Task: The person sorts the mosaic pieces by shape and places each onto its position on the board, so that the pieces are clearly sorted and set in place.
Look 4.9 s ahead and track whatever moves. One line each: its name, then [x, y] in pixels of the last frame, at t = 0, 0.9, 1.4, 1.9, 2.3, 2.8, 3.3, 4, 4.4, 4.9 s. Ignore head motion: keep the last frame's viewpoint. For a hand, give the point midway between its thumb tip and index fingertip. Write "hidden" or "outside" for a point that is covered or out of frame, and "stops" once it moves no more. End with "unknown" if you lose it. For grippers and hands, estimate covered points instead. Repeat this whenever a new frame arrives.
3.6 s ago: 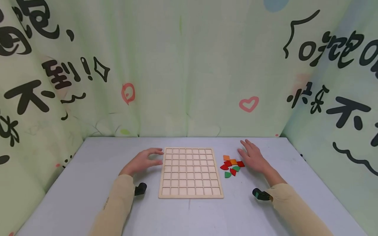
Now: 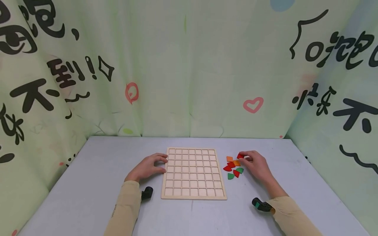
red square tile: [240, 156] [221, 152] [215, 153] [209, 152] [202, 154] [193, 160] [187, 161] stops
right hand: [243, 155] [225, 151] [219, 152] [214, 151] [207, 154] [198, 158] [192, 160] stops

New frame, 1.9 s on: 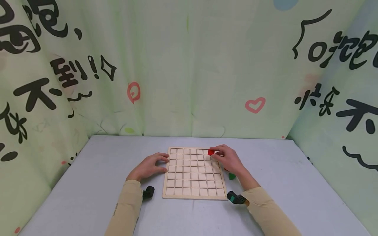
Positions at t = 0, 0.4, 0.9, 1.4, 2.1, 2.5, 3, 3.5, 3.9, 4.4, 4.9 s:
red square tile: [211, 152] [203, 154] [194, 159] [189, 161] stops
right hand: [216, 152] [208, 154] [199, 158] [194, 160] [192, 161] [192, 160] [191, 160] [191, 160] [191, 160] [193, 159] [202, 158]

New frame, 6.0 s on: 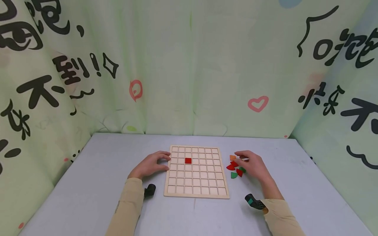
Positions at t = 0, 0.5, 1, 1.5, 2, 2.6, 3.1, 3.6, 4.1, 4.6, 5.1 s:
orange square tile: [240, 162] [240, 162] [240, 162] [240, 161] [244, 161] [245, 161] [246, 160] [245, 161] [244, 160] [230, 156] [215, 156]
right hand: [239, 156] [244, 159] [244, 160] [244, 161] [248, 160] [249, 160] [250, 159] [250, 160] [248, 157] [236, 154] [221, 156]

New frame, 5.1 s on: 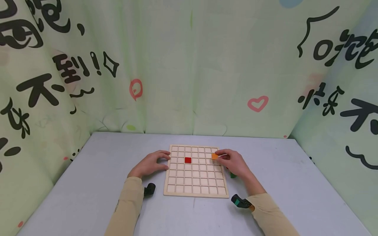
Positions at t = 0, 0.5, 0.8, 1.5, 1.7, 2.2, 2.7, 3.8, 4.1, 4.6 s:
orange square tile: [215, 156] [204, 158] [199, 159] [195, 159] stops
right hand: [220, 155] [208, 157] [205, 157] [201, 158] [201, 159] [200, 159] [200, 159] [200, 159] [200, 159] [202, 157]

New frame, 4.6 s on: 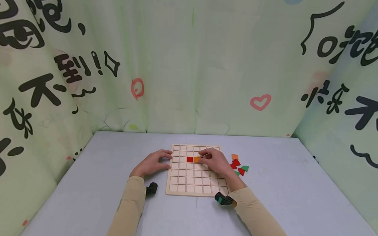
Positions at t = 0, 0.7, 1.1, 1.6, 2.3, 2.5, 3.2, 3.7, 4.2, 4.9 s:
right hand: [204, 156] [229, 147] [240, 148] [240, 154] [240, 153] [240, 153] [238, 153] stops

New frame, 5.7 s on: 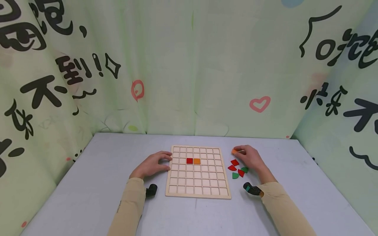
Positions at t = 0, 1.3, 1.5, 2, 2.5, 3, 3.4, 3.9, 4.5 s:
orange square tile: [235, 151] [228, 152] [223, 153] [211, 157] [205, 160] stops
right hand: [239, 150] [232, 151] [227, 152] [216, 156] [210, 159] stops

